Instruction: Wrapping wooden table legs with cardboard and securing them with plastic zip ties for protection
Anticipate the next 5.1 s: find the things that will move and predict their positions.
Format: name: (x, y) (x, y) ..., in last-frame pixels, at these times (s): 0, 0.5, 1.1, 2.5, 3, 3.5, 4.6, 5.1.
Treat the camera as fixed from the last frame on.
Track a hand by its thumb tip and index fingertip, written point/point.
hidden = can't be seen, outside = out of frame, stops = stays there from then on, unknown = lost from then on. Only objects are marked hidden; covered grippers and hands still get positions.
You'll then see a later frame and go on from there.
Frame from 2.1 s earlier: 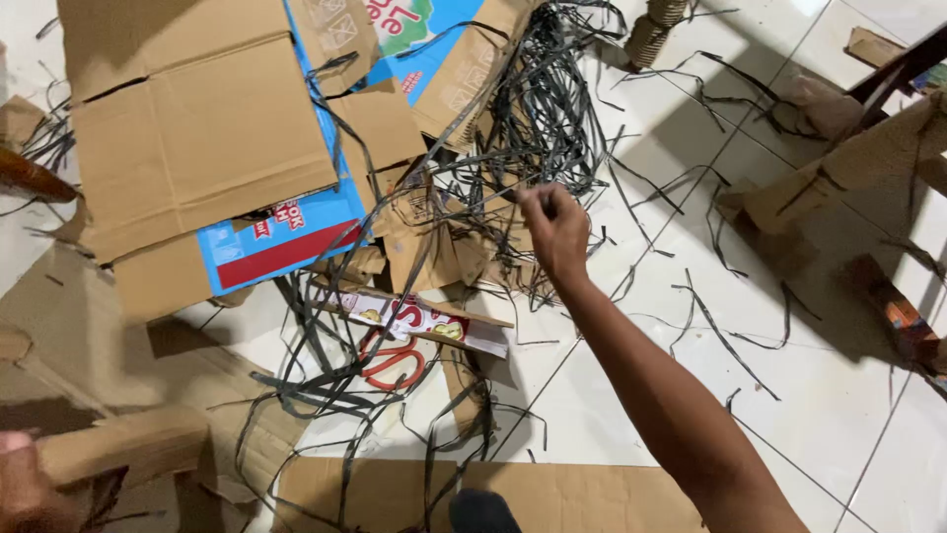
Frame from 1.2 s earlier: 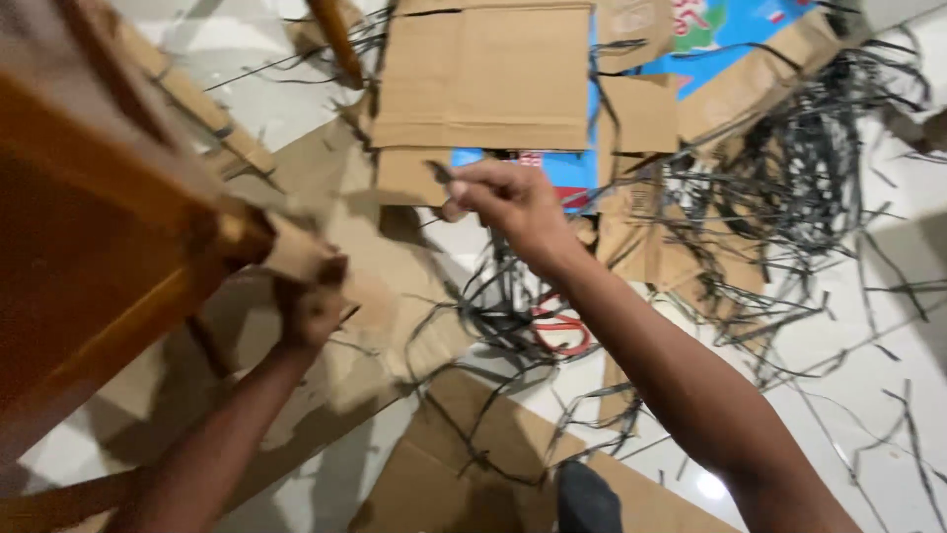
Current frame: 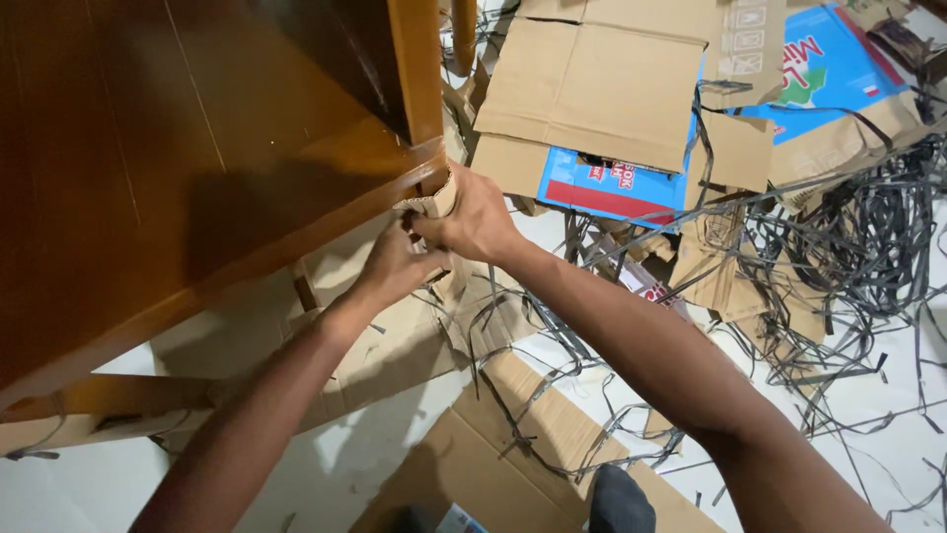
folded brown cardboard sleeve: (434, 204) (436, 201) (435, 203) (449, 202) (455, 204) (452, 219) (448, 210) (452, 210)
black plastic tie strip: (491, 275) (488, 274) (410, 234) (467, 220) (471, 239) (476, 227) (459, 228) (463, 232)
left hand: (448, 256)/(437, 227) (396, 204)/(396, 201) (417, 275)/(413, 283) (466, 233)/(468, 235) (463, 235)/(468, 235) (461, 227)/(468, 222) (446, 229)/(456, 214) (456, 242)/(456, 239)
right hand: (414, 225)/(423, 189) (415, 221)/(428, 192) (414, 222)/(428, 191) (476, 232)/(463, 222) (481, 248)/(476, 238) (486, 261)/(473, 257) (466, 230)/(464, 232) (468, 231)/(474, 234)

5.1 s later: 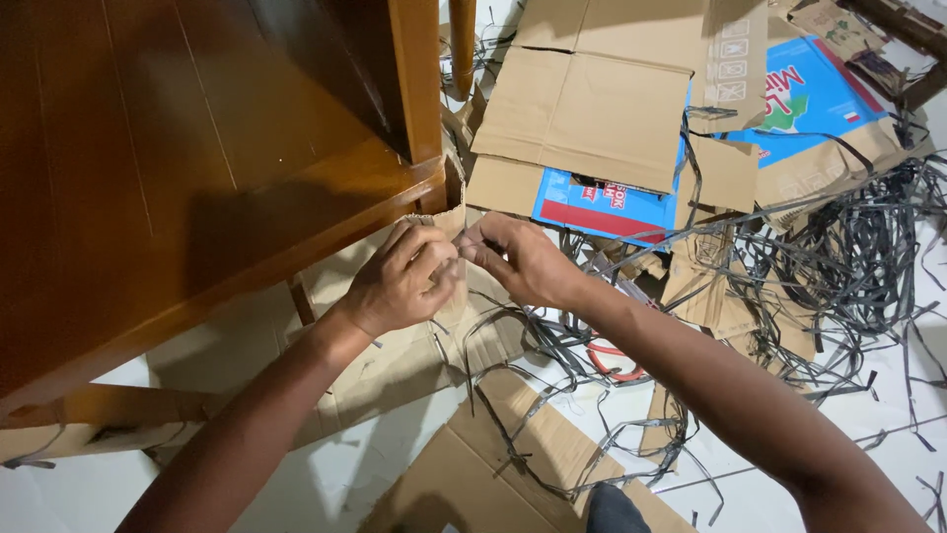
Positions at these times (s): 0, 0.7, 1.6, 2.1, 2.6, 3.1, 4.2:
left hand: (453, 257)/(452, 254) (472, 253)/(459, 255) (438, 268)/(430, 276) (440, 262)/(439, 277) (433, 259)/(426, 277) (443, 262)/(429, 286) (455, 273)/(457, 272)
right hand: (464, 247)/(469, 250) (465, 246)/(471, 255) (462, 205)/(466, 205) (465, 229)/(461, 224) (463, 230)/(467, 234) (448, 218)/(465, 223) (455, 225)/(465, 229)

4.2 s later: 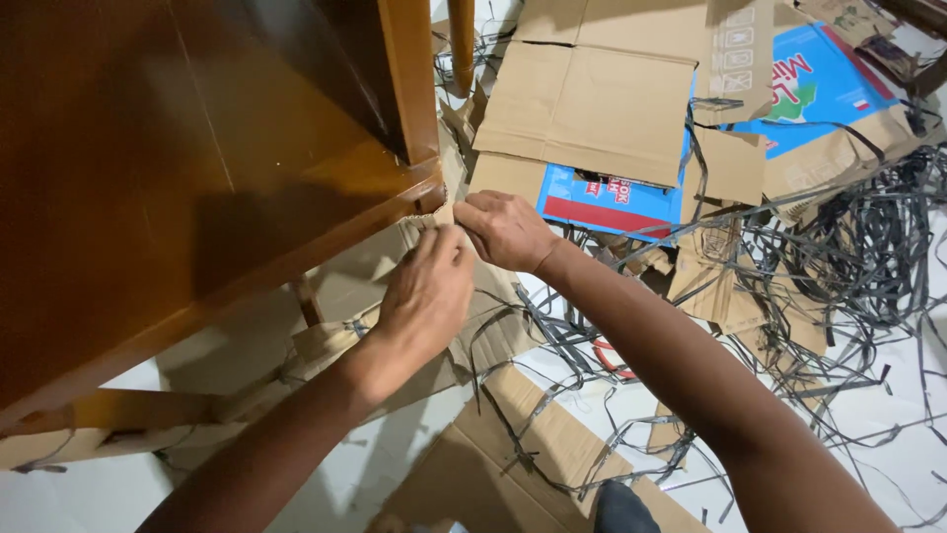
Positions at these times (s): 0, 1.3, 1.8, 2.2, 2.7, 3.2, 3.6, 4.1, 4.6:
folded brown cardboard sleeve: (434, 222) (438, 227) (431, 217) (452, 274) (439, 219) stops
black plastic tie strip: (460, 231) (457, 235) (486, 236) (482, 225) (482, 219) (464, 230) (461, 222) stops
left hand: (459, 271)/(461, 270) (474, 273)/(462, 281) (486, 237)/(485, 240) (450, 240)/(453, 241) (464, 230)/(453, 231) (456, 229)/(450, 228) (451, 227)/(455, 225) (448, 239)/(460, 220) (455, 232)/(460, 218)
right hand: (459, 223)/(468, 227) (472, 239)/(460, 224) (464, 236)/(459, 233) (467, 232)/(464, 237) (472, 227)/(477, 232) (461, 238)/(462, 228) stops

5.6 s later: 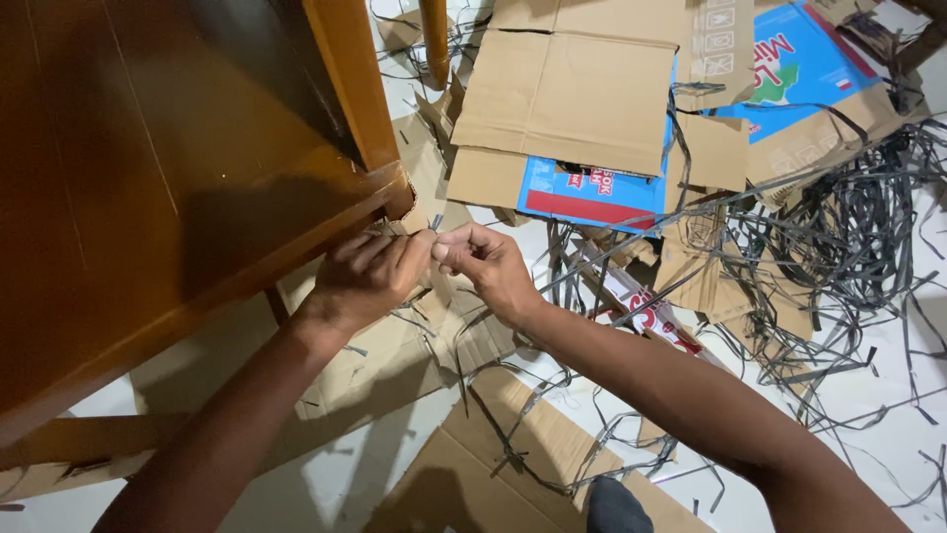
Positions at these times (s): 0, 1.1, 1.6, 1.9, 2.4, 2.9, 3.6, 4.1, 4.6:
folded brown cardboard sleeve: (410, 225) (423, 244) (412, 251) (413, 248) (411, 246) (417, 251) stops
left hand: (433, 243)/(422, 240) (421, 245)/(416, 241) (402, 284)/(380, 251) (449, 279)/(443, 243) (443, 270)/(427, 249) (459, 335)/(447, 335) (655, 357)/(652, 351) (618, 355)/(618, 345) (645, 318)/(648, 297)
right hand: (438, 251)/(439, 243) (462, 308)/(466, 310) (443, 294)/(445, 267) (418, 287)/(433, 259) (461, 315)/(462, 296) (586, 333)/(595, 325) (748, 339)/(738, 336) (773, 347)/(767, 344) (769, 330)/(758, 322)

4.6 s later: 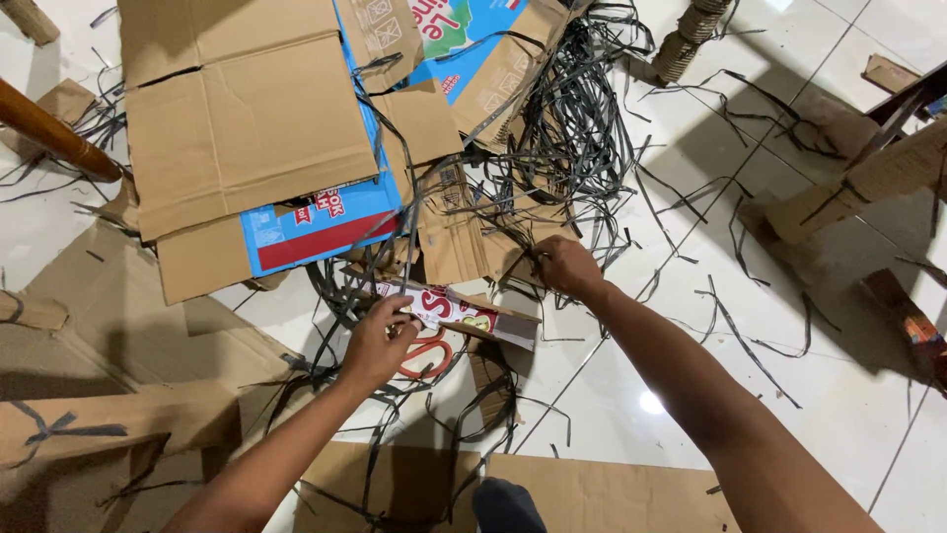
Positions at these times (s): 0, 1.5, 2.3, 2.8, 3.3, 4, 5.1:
black plastic tie strip: (530, 255) (381, 307) (182, 463) (211, 301) (155, 390) (97, 452) (198, 437)
left hand: (414, 327)/(412, 302) (374, 332)/(373, 356) (167, 478)/(174, 492) (96, 493)/(73, 465) (150, 440)/(91, 436) (86, 464)/(87, 461) (193, 440)/(209, 442)
right hand: (537, 264)/(530, 260) (390, 300)/(384, 294) (210, 472)/(206, 451) (228, 309)/(248, 308) (148, 398)/(155, 404) (98, 465)/(136, 414) (204, 447)/(207, 446)

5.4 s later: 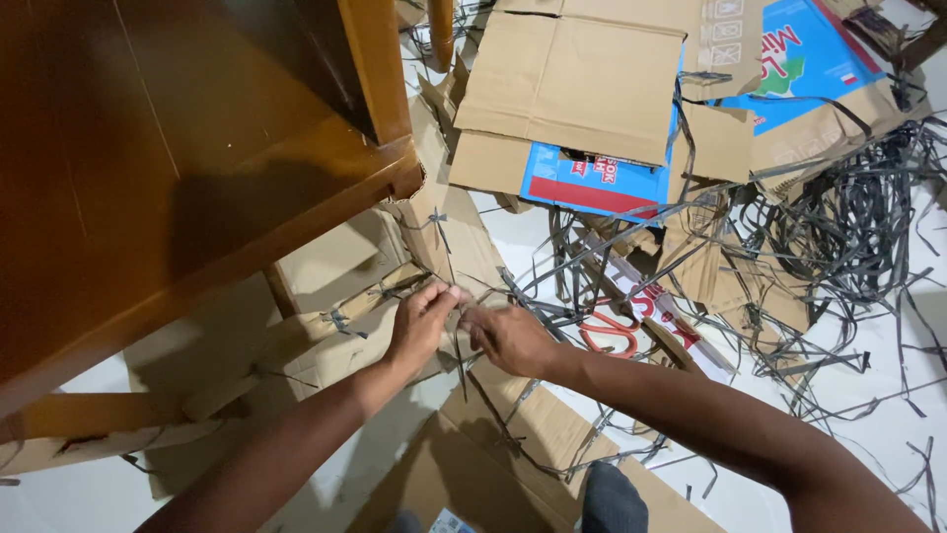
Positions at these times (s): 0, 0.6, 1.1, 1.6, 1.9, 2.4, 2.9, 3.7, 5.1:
black plastic tie strip: (460, 301) (439, 290) (445, 284) (445, 280) (447, 280) (436, 273) (429, 270) (434, 275) (439, 271)
left hand: (465, 291)/(473, 302) (454, 307)/(454, 306) (438, 292)/(444, 282) (438, 281)/(437, 281) (437, 279)/(437, 280) (437, 278)/(436, 285) (434, 286)/(436, 282) (431, 290)/(433, 289) (427, 284)/(426, 282)
right hand: (468, 328)/(467, 332) (430, 280)/(429, 276) (450, 285)/(457, 284) (469, 300)/(471, 299) (468, 315)/(471, 315) (511, 334)/(505, 333) (431, 269)/(435, 275) (437, 281)/(435, 274) (445, 269)/(452, 261)

